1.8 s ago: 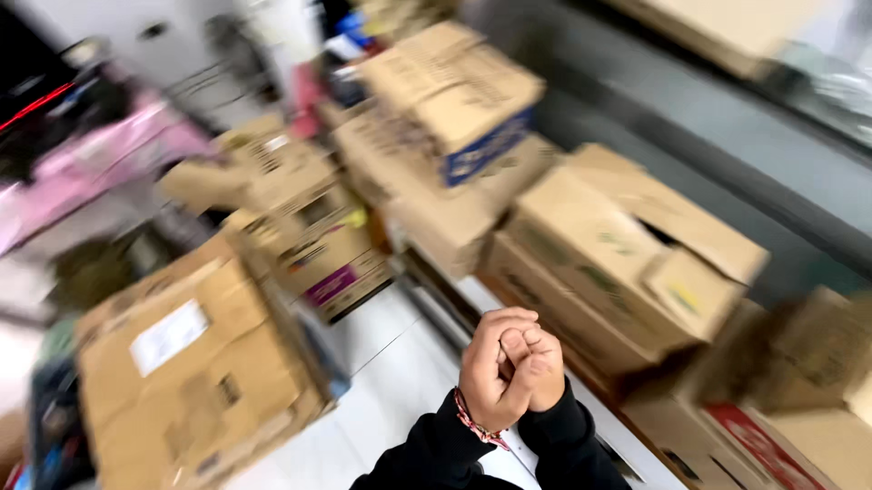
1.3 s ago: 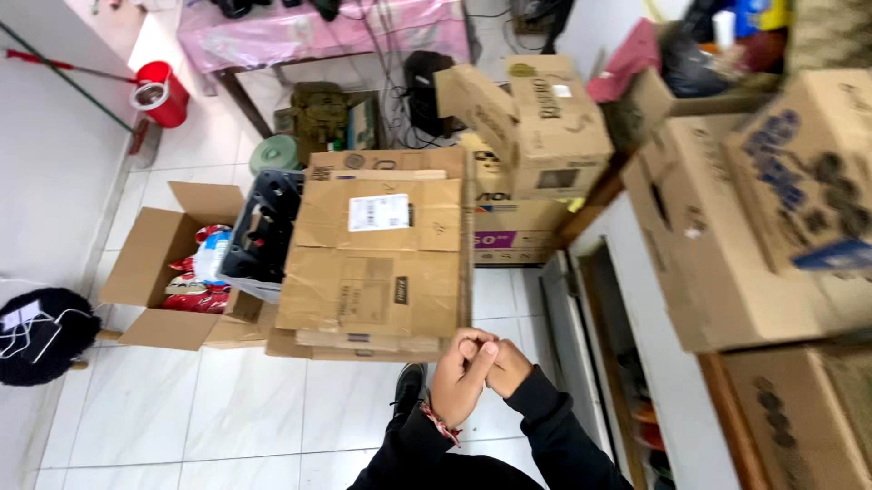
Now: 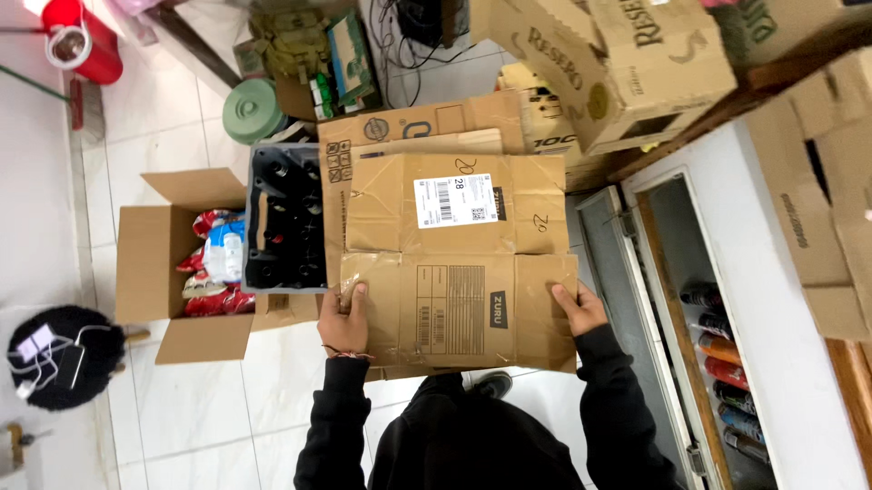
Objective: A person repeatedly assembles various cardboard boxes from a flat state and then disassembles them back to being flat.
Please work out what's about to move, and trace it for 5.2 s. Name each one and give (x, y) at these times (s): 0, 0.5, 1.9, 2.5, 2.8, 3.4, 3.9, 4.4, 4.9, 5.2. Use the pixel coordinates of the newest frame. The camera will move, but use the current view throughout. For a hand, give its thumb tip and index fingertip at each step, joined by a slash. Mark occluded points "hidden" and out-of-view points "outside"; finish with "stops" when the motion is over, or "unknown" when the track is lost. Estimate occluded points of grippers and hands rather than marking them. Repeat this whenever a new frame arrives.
brown ZURU cardboard box: (456, 261) (573, 312) outside outside outside outside outside outside outside outside
left hand: (363, 285)/(350, 289) (467, 276)/(450, 268) outside outside outside outside outside outside outside outside
right hand: (551, 283)/(553, 280) (669, 398)/(642, 376) outside outside outside outside outside outside outside outside

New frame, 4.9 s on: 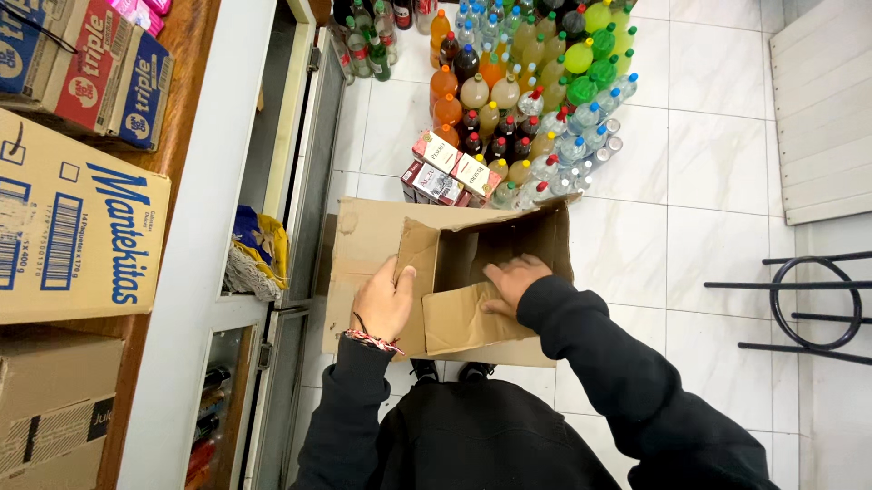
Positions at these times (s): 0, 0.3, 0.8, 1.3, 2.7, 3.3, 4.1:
brown ZURU cardboard box: (484, 276) (473, 272) (466, 269) (477, 267) (460, 254) (443, 259) (450, 251)
left hand: (412, 270)/(398, 261) (402, 262)/(393, 254) (383, 264)/(374, 255) (430, 261)/(415, 207) (460, 206)/(462, 197) (449, 263)/(456, 250) (434, 277)/(416, 246)
right hand: (482, 304)/(492, 275) (488, 295)/(497, 269) (476, 250)/(520, 167) (489, 292)/(488, 260) (511, 281)/(487, 262) (448, 292)/(450, 271) (437, 287)/(434, 266)

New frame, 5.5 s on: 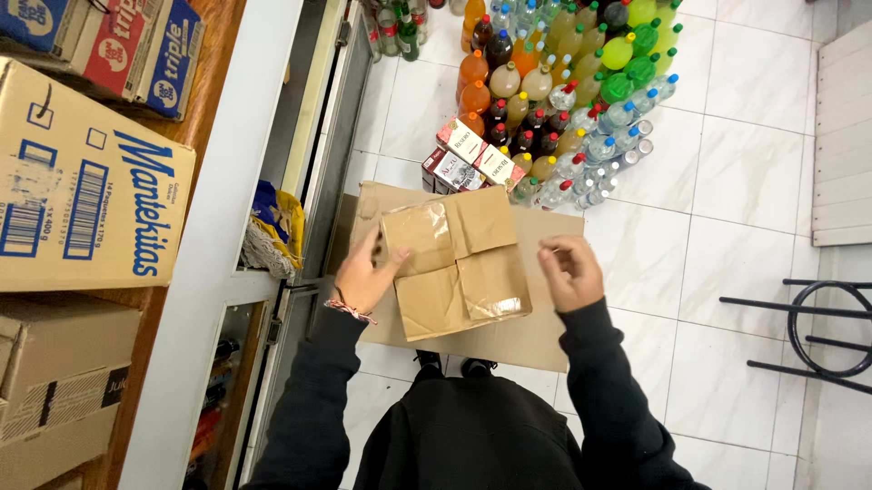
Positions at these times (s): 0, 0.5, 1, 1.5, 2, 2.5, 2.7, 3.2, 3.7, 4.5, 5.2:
brown ZURU cardboard box: (456, 261) (481, 258) (482, 253) (496, 278) (499, 274) (499, 275) (496, 274) (502, 272) (500, 270) (496, 272) (501, 277)
left hand: (406, 246)/(387, 222) (377, 244)/(411, 239) (409, 264)/(419, 252) (447, 308)/(437, 261) (455, 331)/(427, 305) (483, 307)/(481, 297) (514, 320)/(496, 303) (519, 259)/(524, 237) (517, 230)/(519, 221) (495, 286)/(485, 266) (484, 269)/(489, 252)
right hand: (536, 254)/(534, 244) (576, 254)/(539, 256) (557, 272)/(540, 278) (513, 273)/(567, 231) (567, 258)/(564, 214) (529, 262)/(533, 259) (525, 271)/(522, 251) (543, 281)/(541, 251) (521, 302)/(511, 287) (496, 298)/(492, 287) (513, 315)/(510, 279)

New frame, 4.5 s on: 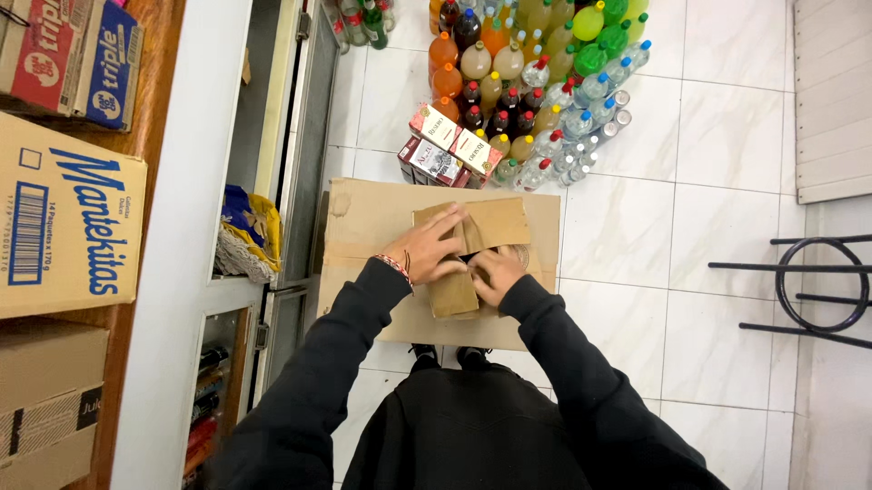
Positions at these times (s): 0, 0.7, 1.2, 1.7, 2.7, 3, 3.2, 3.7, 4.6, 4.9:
brown ZURU cardboard box: (471, 256) (476, 260) (475, 261) (463, 261) (274, 417) outside outside outside hidden hidden
left hand: (470, 270)/(459, 250) (459, 254)/(463, 236) (461, 263)/(428, 240) (373, 240)/(408, 235) (240, 488)/(202, 440) outside outside outside unknown
right hand: (475, 282)/(470, 272) (489, 298)/(484, 262) (486, 288)/(529, 238) (546, 244)/(523, 232) (370, 298)/(333, 259) outside/(158, 465) outside outside unknown

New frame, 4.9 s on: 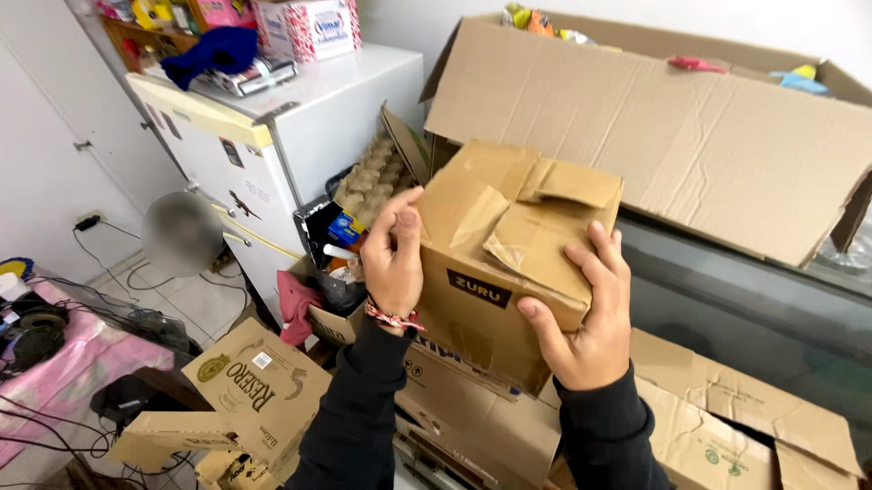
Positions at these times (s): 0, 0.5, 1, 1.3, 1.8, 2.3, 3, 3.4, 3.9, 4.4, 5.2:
brown ZURU cardboard box: (507, 259) (511, 252) (504, 256) (490, 245) (472, 225) (467, 218) (467, 218) hidden hidden hidden hidden
left hand: (412, 215)/(419, 197) (421, 224)/(437, 203) (435, 298)/(393, 253) (434, 316)/(396, 282) (423, 306)/(387, 271) (474, 382)/(434, 336) outside outside outside outside outside
right hand: (519, 305)/(570, 253) (526, 290)/(571, 243) (525, 356)/(600, 282) (507, 353)/(563, 298) (482, 345)/(537, 298) (520, 406)/(549, 361) outside outside outside outside outside

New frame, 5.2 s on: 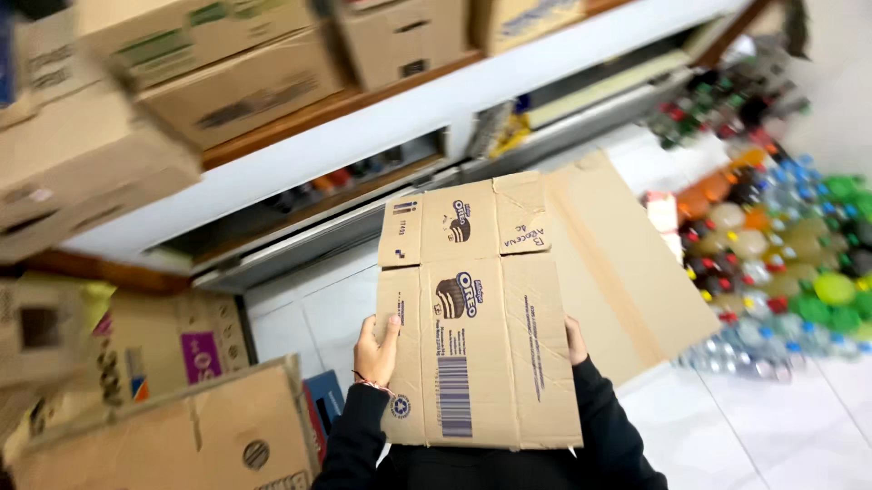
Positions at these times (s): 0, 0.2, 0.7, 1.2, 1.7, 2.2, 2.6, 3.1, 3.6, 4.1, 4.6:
tan Oreo cardboard box: (474, 313) (526, 295) (621, 296) (703, 273) (680, 276) (687, 256) (682, 261) (710, 241) (682, 258) (675, 263) (671, 261)
left hand: (397, 313)/(387, 314) (445, 278)/(435, 277) (578, 239)/(570, 224) (646, 263)/(611, 271) (627, 220)/(608, 227) (631, 215)/(611, 214) (653, 237)/(652, 207) (650, 260)/(644, 214) (638, 284)/(641, 250) (682, 261)/(702, 253) (712, 238)/(700, 241)
right hand: (560, 303)/(544, 292) (600, 314)/(588, 302) (651, 334)/(653, 330) (656, 302)/(661, 312) (675, 338)/(682, 341) (680, 310)/(716, 303) (588, 316)/(613, 306) (676, 239)/(740, 219) (696, 291)/(746, 295) (664, 290)/(695, 272) (637, 299)/(652, 280)

